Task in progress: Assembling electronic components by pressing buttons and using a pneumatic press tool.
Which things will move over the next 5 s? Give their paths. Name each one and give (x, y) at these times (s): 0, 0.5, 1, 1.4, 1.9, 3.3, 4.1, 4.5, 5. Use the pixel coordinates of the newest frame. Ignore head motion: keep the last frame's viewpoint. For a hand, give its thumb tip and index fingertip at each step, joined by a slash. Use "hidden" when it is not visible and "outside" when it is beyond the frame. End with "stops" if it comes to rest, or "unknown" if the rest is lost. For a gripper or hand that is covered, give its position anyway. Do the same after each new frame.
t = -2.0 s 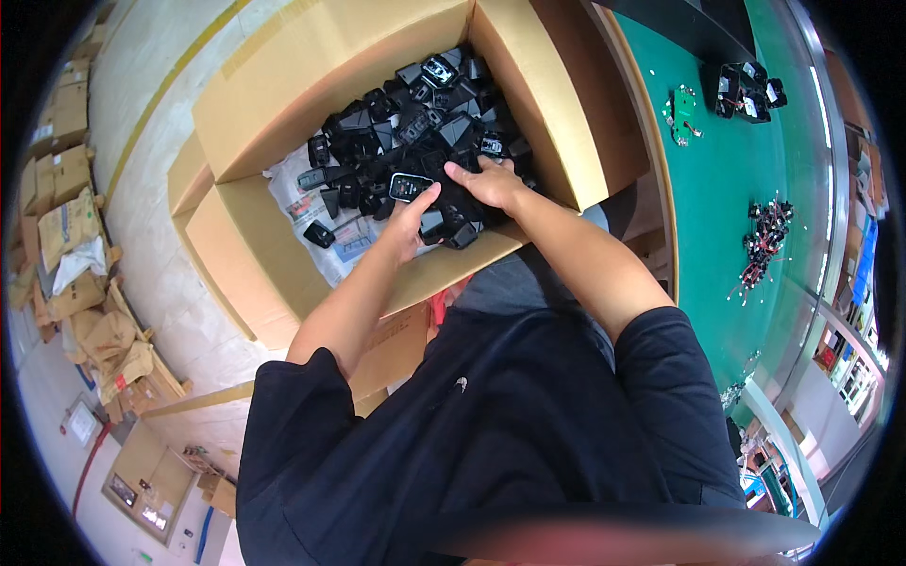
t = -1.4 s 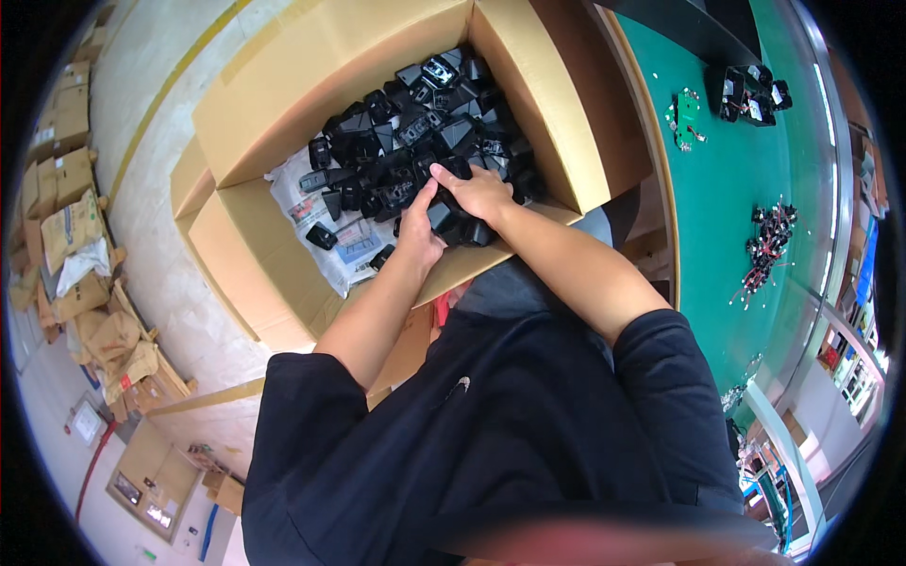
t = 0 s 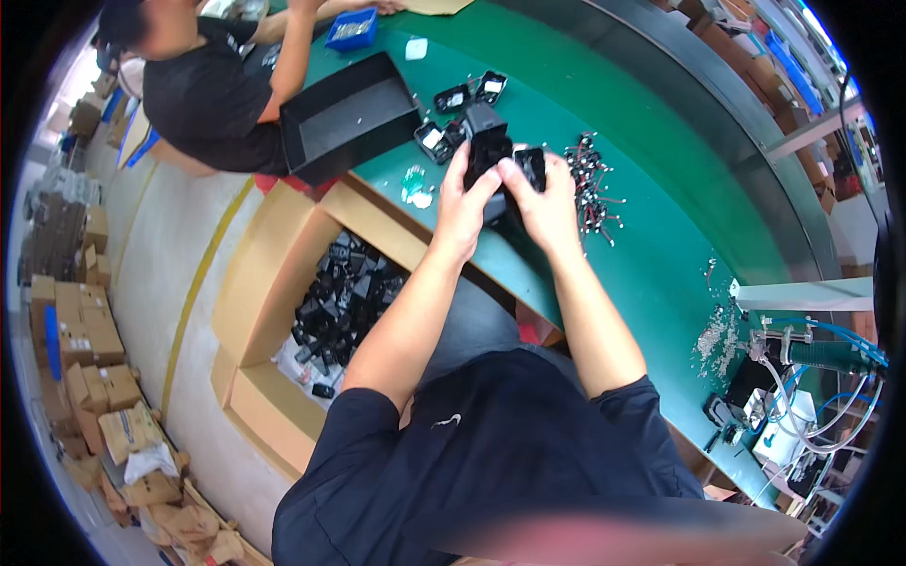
bunch of black plastic housings: (495, 158) (502, 179) (482, 155) (504, 165) stops
black plastic housing: hidden hidden hidden (474, 181) (453, 183) hidden (579, 303) (539, 266) (634, 316)
small button component with red wire: hidden hidden hidden hidden hidden (633, 220) (640, 263) (657, 314) (648, 333)
left hand: (499, 168)/(482, 135) (488, 189)/(477, 154) (478, 172)/(431, 144) (499, 186)/(459, 156) (473, 180)/(450, 163) (749, 507)/(765, 481) (592, 323)/(608, 275) (546, 287)/(552, 229) (631, 347)/(653, 294)
right hand: (497, 170)/(518, 153) (487, 186)/(531, 149) (480, 189)/(525, 146) (628, 274)/(635, 263) (608, 162)/(607, 154) (640, 212)/(642, 213) (647, 261)/(648, 264) (668, 312)/(663, 306) (647, 345)/(654, 340)

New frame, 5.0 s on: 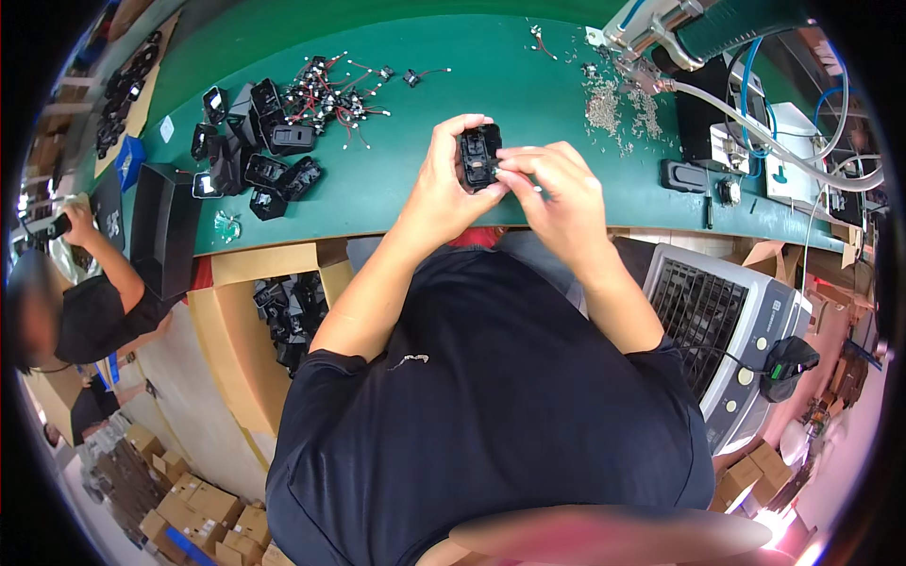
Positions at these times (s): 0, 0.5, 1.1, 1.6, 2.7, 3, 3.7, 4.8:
black plastic housing: (478, 156) (477, 157) (474, 166) (480, 158) (511, 144) stops
green pneumatic screwdriver with hoses: (736, 23) (736, 23) (736, 23) (736, 23) (665, 37) (707, 32) (652, 95) (695, 74)
small button component with red wire: (497, 163) (482, 172) (482, 169) (481, 167) (512, 154) (515, 157) hidden hidden
left hand: (505, 186)/(479, 119) (489, 187)/(477, 123) (479, 190)/(478, 132) (489, 179)/(483, 128) (526, 177)/(506, 114) (530, 181)/(510, 116) stops
right hand: (510, 174)/(509, 164) (494, 177)/(494, 170) (487, 186)/(487, 175) (488, 176)/(490, 165) unknown

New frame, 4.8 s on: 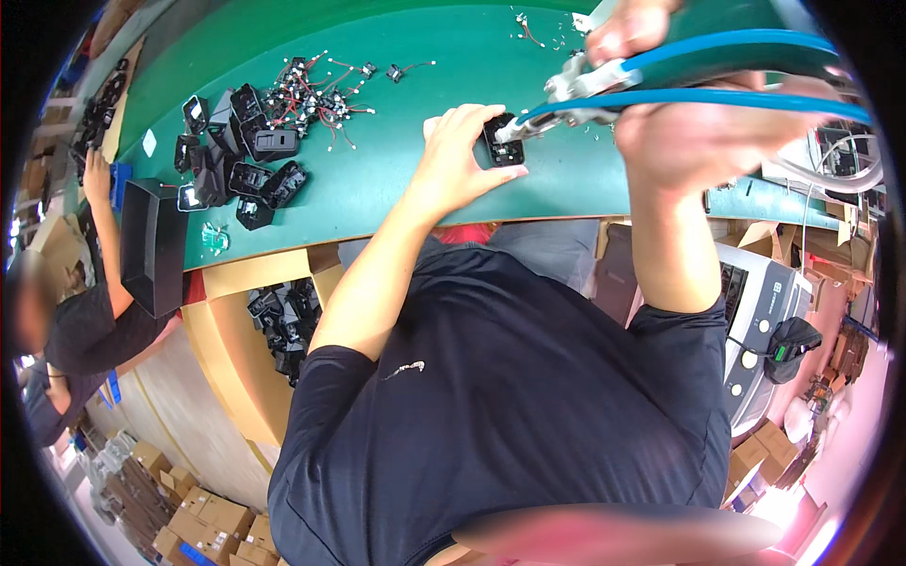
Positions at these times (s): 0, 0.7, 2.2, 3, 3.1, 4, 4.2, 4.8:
black plastic housing: (504, 140) (504, 142) (504, 142) outside outside (319, 11) stops
black plastic housing: (276, 143) (276, 143) (276, 143) (276, 143) (276, 143) (276, 143) (272, 139) (393, 183)
green pneumatic screwdriver with hoses: (701, 59) (635, 53) (623, 46) (764, 5) hidden hidden hidden hidden
small button component with red wire: (395, 72) (395, 72) (395, 72) (395, 72) (395, 72) (464, 113) (465, 110) (472, 106)
left hand: (520, 177)/(504, 112) (520, 176)/(503, 112) (521, 176)/(503, 110) (374, 9)/outside (364, 2)/outside (302, 152)/(296, 112) (292, 152)/(276, 109) (354, 169)/(391, 141)
right hand: (846, 126)/outside (722, 88)/(572, 2) (719, 88)/(572, 10) (718, 60)/(767, 54) (720, 94)/(780, 92) (478, 111)/(467, 97) (475, 112)/(466, 103) (482, 110)/(481, 103)

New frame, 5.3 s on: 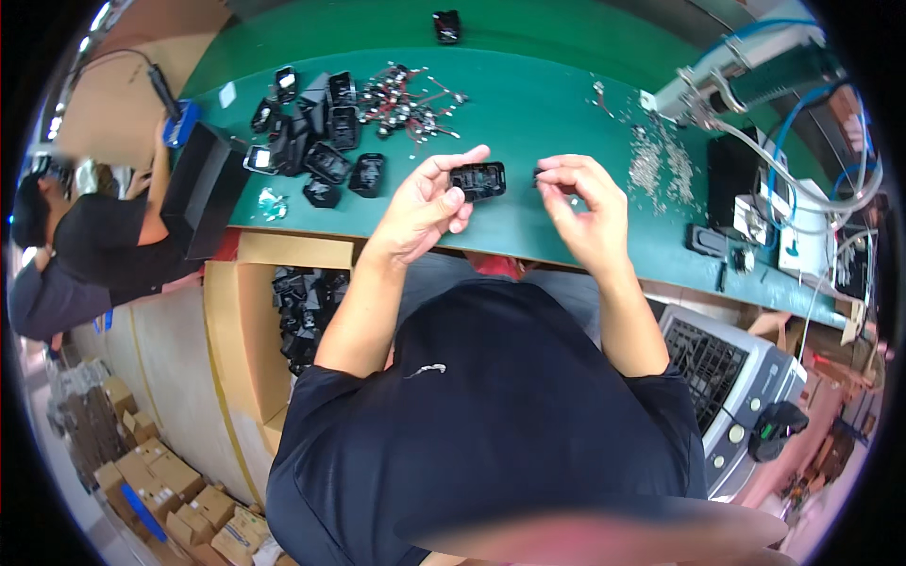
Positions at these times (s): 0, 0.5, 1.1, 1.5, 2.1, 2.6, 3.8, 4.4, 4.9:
black plastic housing: (478, 180) (518, 194) (522, 194) (524, 204) (531, 197) (547, 182) (567, 192) stops
green pneumatic screwdriver with hoses: (781, 74) (781, 74) (781, 74) (781, 74) (781, 74) (781, 74) (731, 162) (703, 164) (725, 157)
small button component with red wire: (539, 177) (536, 202) (522, 210) (525, 214) (532, 209) (544, 192) (561, 202) hidden hidden
left hand: (463, 191)/(476, 157) (495, 179)/(518, 177) (500, 166)/(528, 169) (508, 170)/(534, 175) (538, 224)/(551, 163) (547, 203)/(557, 154) (568, 228)/(567, 164) (569, 229)/(572, 166) (567, 228)/(567, 171)
right hand: (545, 187)/(544, 179) (545, 213)/(547, 205) (532, 221)/(531, 215) (534, 226)/(535, 219) (539, 218)/(542, 209) (547, 201)/(549, 194) (830, 206)/(729, 75) (743, 182)/(685, 111) (846, 255)/(768, 82)

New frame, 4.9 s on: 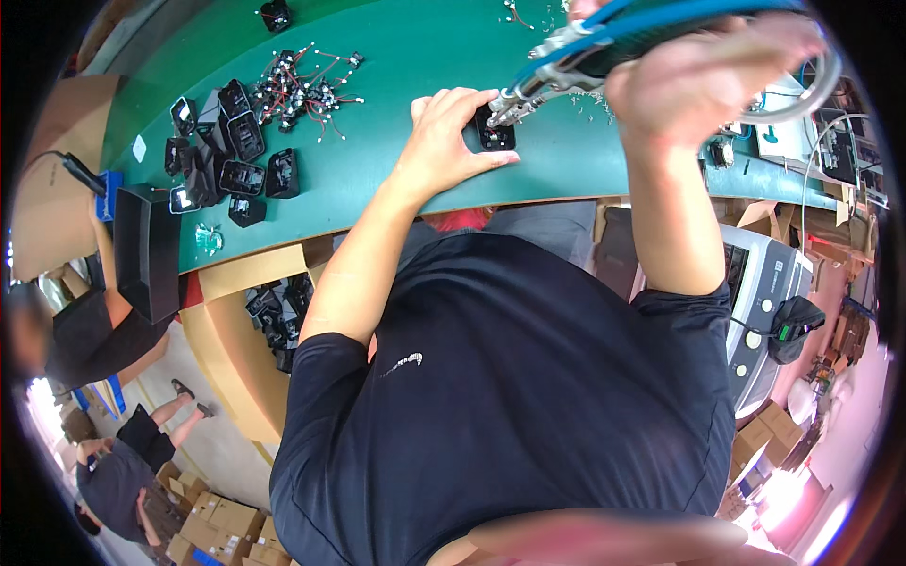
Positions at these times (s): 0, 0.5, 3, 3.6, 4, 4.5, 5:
black plastic housing: (495, 125) (497, 134) outside stops
green pneumatic screwdriver with hoses: (672, 31) (612, 43) hidden hidden outside (749, 3) hidden
left hand: (512, 160)/(494, 99) (513, 166)/(495, 99) outside (349, 265)/(357, 242) (336, 236)/(335, 218) (290, 180)/(287, 175) (316, 181)/(281, 155)

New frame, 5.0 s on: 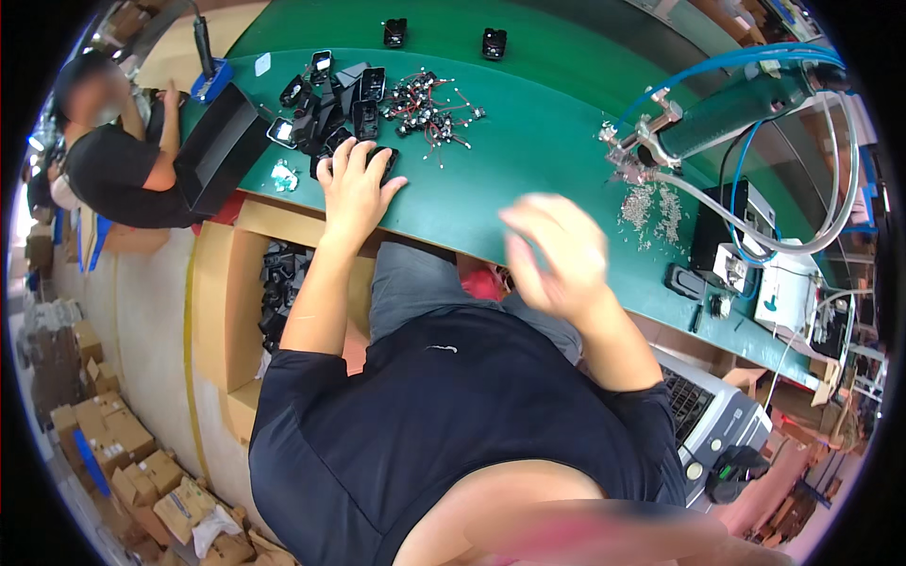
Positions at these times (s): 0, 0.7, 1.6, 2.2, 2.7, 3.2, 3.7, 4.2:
black plastic housing: (381, 164) (480, 211) (526, 216) (534, 215) (527, 211) (535, 218) (537, 219) (547, 218)
small button component with red wire: (478, 113) (505, 140) (547, 224) (548, 218) (539, 215) (537, 221) (545, 221) (553, 222)
left hand: (398, 187)/(386, 150) (470, 230)/(486, 217) (530, 237)/(529, 179) (534, 231)/(543, 182) (534, 246)/(532, 179) (531, 245)/(555, 187) (535, 236)/(561, 191) (541, 246)/(557, 198)
right hand: (513, 234)/(515, 222) (504, 144)/(510, 140) (540, 232)/(548, 234) (541, 221)/(549, 226) (532, 238)/(556, 215) (536, 235)/(542, 224) (537, 232)/(543, 230) (551, 240)/(557, 221)

